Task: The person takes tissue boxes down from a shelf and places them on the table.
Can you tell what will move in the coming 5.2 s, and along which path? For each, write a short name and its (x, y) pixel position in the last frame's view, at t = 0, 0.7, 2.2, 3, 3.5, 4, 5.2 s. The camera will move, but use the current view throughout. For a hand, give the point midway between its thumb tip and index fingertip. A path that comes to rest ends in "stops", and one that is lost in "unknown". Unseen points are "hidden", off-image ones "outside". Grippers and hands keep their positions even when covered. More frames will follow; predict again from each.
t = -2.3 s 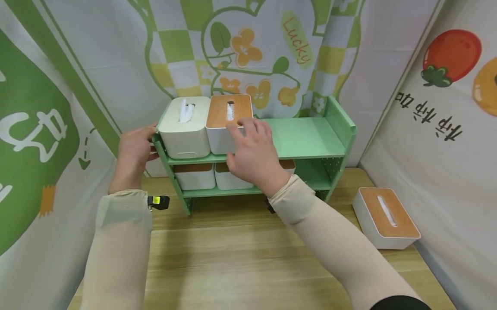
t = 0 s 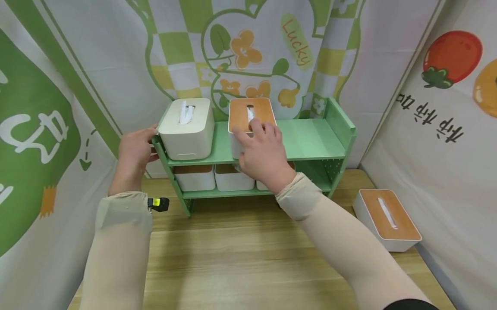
white tissue box with wooden lid: (252, 126) (279, 126) (285, 134) (285, 136) (285, 136) (286, 137) (288, 144)
right hand: (235, 141) (257, 140) (259, 152) (273, 144) (306, 133) (301, 141) (299, 144)

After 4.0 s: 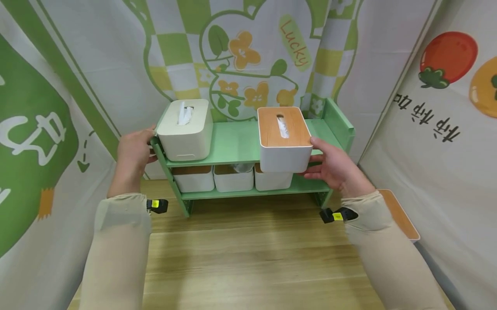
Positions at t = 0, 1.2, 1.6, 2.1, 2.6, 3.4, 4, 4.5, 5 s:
white tissue box with wooden lid: (284, 138) (286, 144) (288, 148) (284, 155) (285, 169) (279, 201) (273, 225) (275, 231) (274, 233)
right hand: (300, 141) (298, 144) (299, 149) (297, 157) (298, 167) (291, 198) (284, 219) (285, 227) (282, 231)

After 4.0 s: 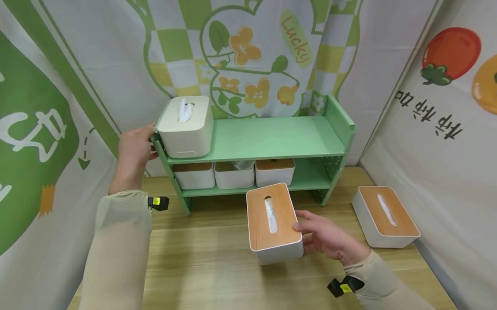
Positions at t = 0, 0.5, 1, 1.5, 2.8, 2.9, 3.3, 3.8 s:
white tissue box with wooden lid: (274, 222) (276, 228) (275, 231) (275, 229) (280, 228) (281, 228) (284, 228) (291, 228)
right hand: (285, 216) (285, 224) (282, 228) (283, 226) (270, 238) (268, 243) stops

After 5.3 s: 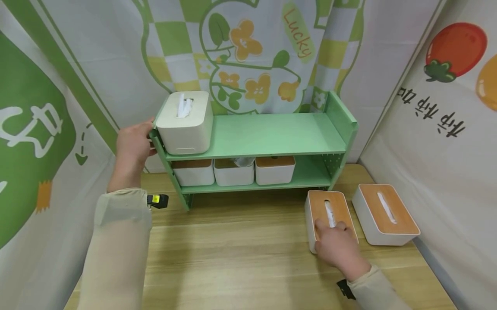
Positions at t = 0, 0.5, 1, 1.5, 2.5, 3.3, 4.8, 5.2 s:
white tissue box with wooden lid: (330, 221) (340, 221) (344, 220) (349, 220) (352, 220) (356, 215) stops
right hand: (310, 236) (323, 235) (328, 235) (331, 234) (332, 234) (252, 172) (178, 137) (182, 139)

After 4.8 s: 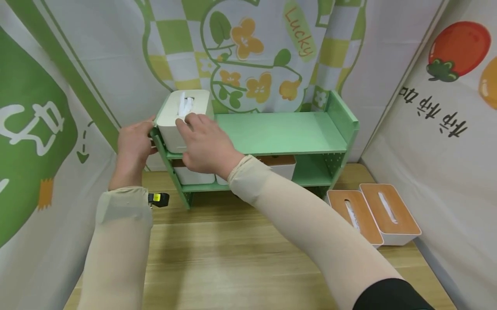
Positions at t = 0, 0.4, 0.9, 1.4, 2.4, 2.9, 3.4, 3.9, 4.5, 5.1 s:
cream white tissue box: (185, 121) (189, 122) (195, 123) (213, 124) (252, 125) (273, 124) (280, 126) (293, 125) (296, 125) (299, 129)
right hand: (179, 136) (183, 137) (181, 142) (199, 144) (236, 142) (255, 139) (262, 139) (267, 139) (275, 139) (278, 142)

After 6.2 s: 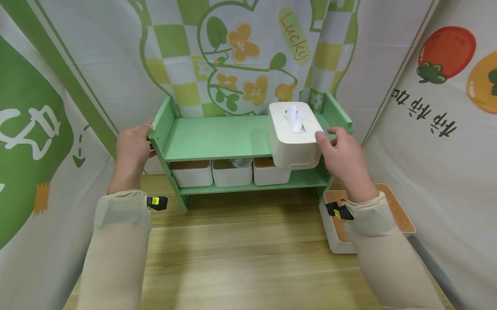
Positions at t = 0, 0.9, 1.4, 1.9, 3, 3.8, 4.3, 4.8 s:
cream white tissue box: (296, 134) (297, 137) (298, 139) (299, 140) (296, 164) (293, 195) (288, 213) (284, 225)
right hand: (312, 132) (311, 138) (310, 137) (308, 140) (309, 165) (305, 193) (299, 208) (294, 219)

